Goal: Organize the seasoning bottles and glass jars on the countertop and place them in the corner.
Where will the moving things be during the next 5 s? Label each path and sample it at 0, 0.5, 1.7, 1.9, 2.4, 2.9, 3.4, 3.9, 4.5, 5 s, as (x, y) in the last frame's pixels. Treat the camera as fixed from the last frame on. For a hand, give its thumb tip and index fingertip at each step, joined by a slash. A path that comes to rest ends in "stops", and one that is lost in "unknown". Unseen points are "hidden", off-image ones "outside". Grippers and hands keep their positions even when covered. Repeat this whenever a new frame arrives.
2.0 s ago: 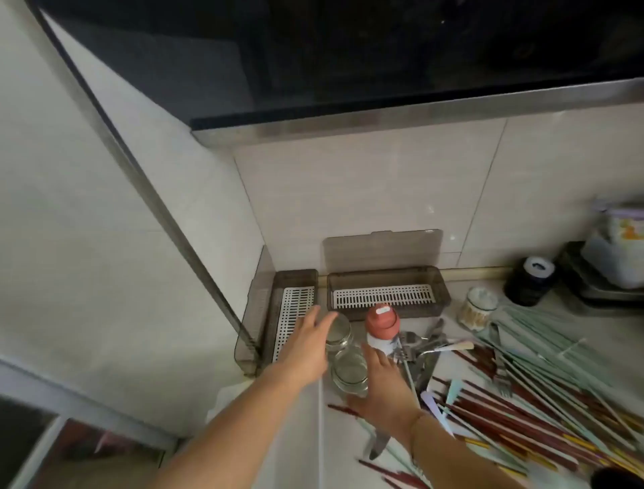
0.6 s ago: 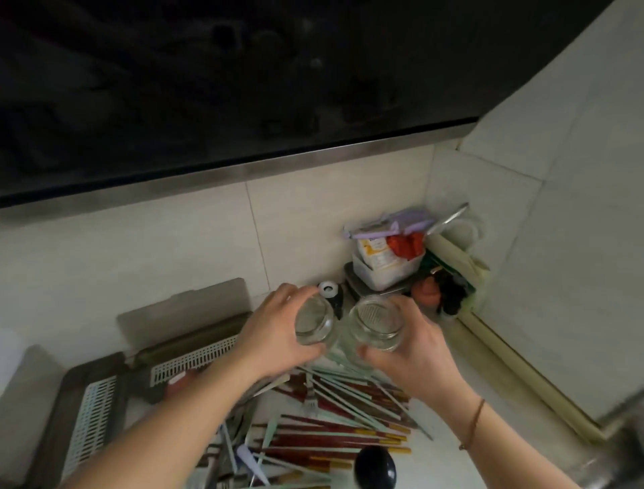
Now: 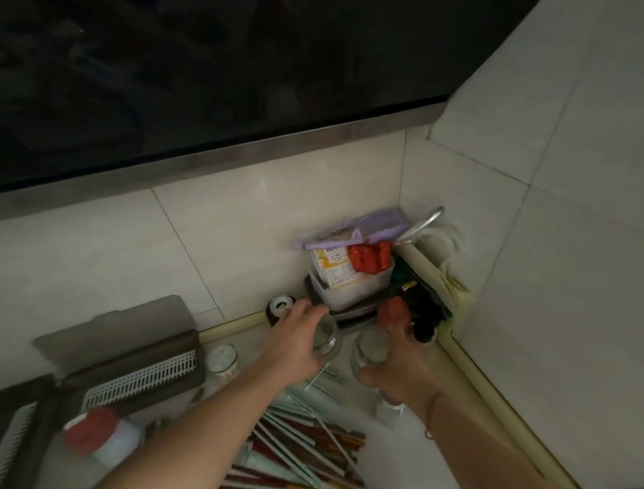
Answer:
clear glass jar: (325, 336) (342, 342) (368, 349) (364, 344) stops
clear glass jar: (371, 352) (366, 367) (379, 376) (381, 384) stops
clear bottle with black cap: outside outside outside outside outside outside (488, 364) (454, 359) stops
left hand: (326, 360)/(326, 307) (332, 361)/(352, 314) (350, 338)/(383, 321) (322, 361)/(340, 334) outside outside/(365, 463) (455, 360)/(470, 344) (432, 361)/(440, 361) (251, 403)/(263, 382) (81, 458)/(70, 429)
right hand: (355, 370)/(384, 309) (364, 382)/(382, 325) (367, 392)/(394, 334) (352, 377)/(370, 327) outside outside/(386, 466) (470, 381)/(492, 352) (434, 359)/(456, 349) (317, 397)/(323, 381) (76, 475)/(105, 399)

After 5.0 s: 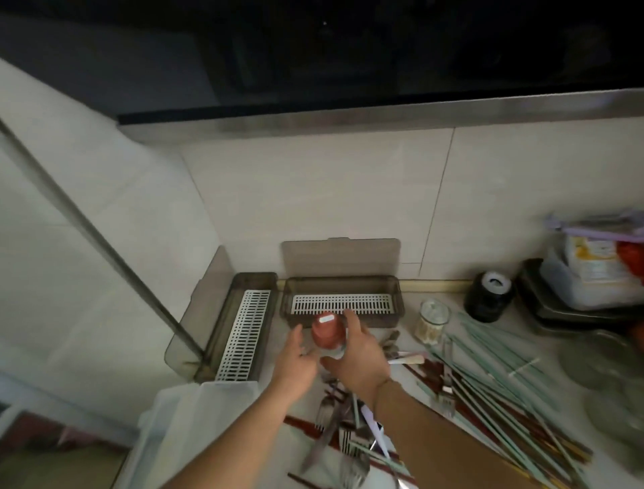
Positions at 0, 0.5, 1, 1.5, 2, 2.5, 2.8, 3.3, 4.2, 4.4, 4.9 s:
clear glass jar: (619, 415) (619, 415) (619, 415) (619, 415) (619, 415) (640, 409) (642, 412) (631, 409) stops
white bottle with red cap: (328, 334) (343, 326) outside outside outside outside stops
clear cotton swab container: (432, 321) (432, 321) (432, 321) (432, 321) (432, 321) (432, 321) (432, 321) (432, 320) outside outside outside
left hand: (317, 349)/(304, 322) (321, 341)/(326, 317) (615, 450)/(614, 415) outside outside outside outside (447, 336)/(438, 293) outside outside outside
right hand: (323, 361)/(344, 310) (330, 347)/(350, 310) (611, 461)/outside outside outside outside outside outside outside outside outside

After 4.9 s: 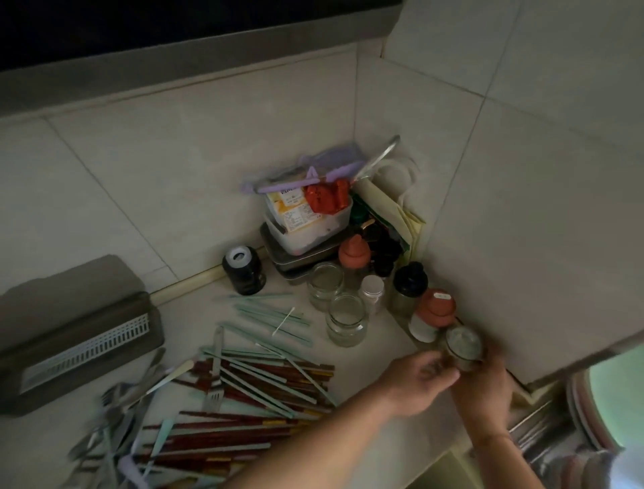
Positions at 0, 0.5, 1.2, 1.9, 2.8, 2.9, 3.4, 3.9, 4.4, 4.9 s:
clear cotton swab container: (461, 348) (456, 346) (456, 346) (456, 346) (456, 346) (456, 346) (463, 350) (468, 350) (471, 355) (473, 358)
cotton swabs: (283, 322) (283, 322) (285, 315) (272, 344) (286, 318) (340, 321) (490, 361) (491, 360) (491, 362) (496, 369)
left hand: (458, 372)/(451, 368) (303, 380)/(302, 386) (159, 419)/(163, 417) (254, 339)/(252, 340) (280, 311)/(280, 308) (313, 306)/(315, 304) (471, 341)/(458, 329) (457, 333)/(465, 331) (461, 341)/(468, 329) (477, 363)/(470, 330)
right hand: (447, 364)/(471, 348) (412, 366)/(421, 371) (269, 330)/(271, 329) (284, 352)/(274, 349) (287, 332)/(283, 338) (337, 334)/(330, 340) (490, 376)/(483, 373) (488, 370)/(484, 369) (490, 374)/(484, 374) (489, 380)/(486, 380)

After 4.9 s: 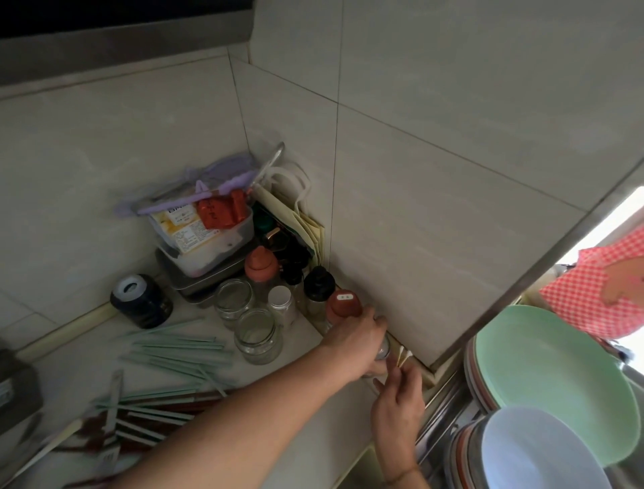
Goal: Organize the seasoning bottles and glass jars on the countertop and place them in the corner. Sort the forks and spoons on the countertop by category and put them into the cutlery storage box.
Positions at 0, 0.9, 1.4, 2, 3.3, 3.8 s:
clear cotton swab container: (380, 352) (387, 354) (381, 346) (351, 364) hidden hidden
left hand: (382, 357)/(375, 325) (396, 368)/(381, 329) (385, 358)/(379, 324) outside outside outside
right hand: (397, 369)/(392, 371) (393, 381)/(391, 368) (378, 374)/(377, 380) outside outside outside

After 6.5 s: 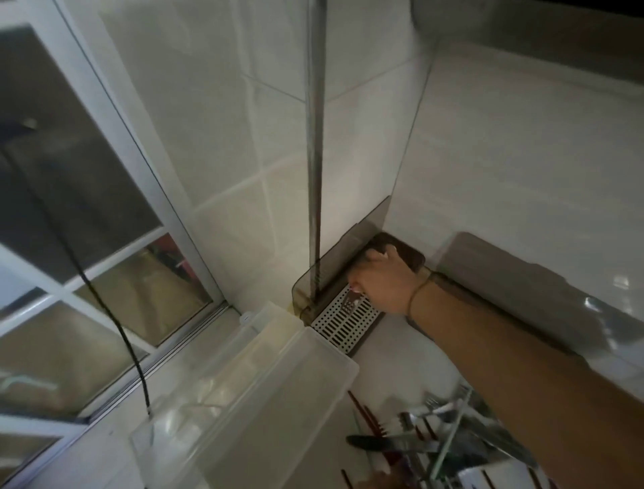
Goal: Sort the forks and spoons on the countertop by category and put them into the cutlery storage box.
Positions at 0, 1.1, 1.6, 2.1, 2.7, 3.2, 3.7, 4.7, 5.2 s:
fork with pale handle: hidden (418, 388) (356, 303) (364, 314) (364, 314) (364, 314) (364, 314) hidden hidden
fork with pink handle: hidden hidden hidden hidden (513, 451) (573, 474) outside (351, 317) (361, 307)

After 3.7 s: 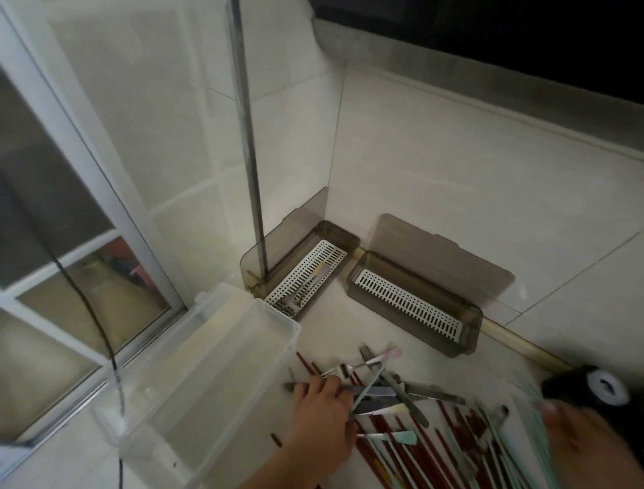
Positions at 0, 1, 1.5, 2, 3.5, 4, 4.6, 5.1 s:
fork with pink handle: (538, 406) (299, 293) (304, 281) (304, 281) (304, 281) (304, 281) (304, 281) hidden
fork with pink handle: (366, 362) (366, 362) (355, 366) (351, 316) (311, 279) (311, 279) (311, 279) hidden
steel fork: (390, 381) (390, 381) (390, 381) (390, 381) (383, 376) (417, 382) (329, 278) (305, 288)
left hand: (353, 416)/(351, 390) (355, 431)/(346, 408) (348, 427)/(342, 411) (354, 430)/(345, 419) (356, 406)/(349, 402) (353, 403)/(347, 398) (349, 437)/(340, 416) (328, 380)/(336, 403)
right hand: (538, 400)/(526, 405) (311, 272)/(310, 268) (368, 369)/(362, 364) (364, 318)/(358, 322) (393, 396)/(398, 397) (445, 410)/(442, 418) (355, 270)/(343, 269) (314, 273)/(305, 277)

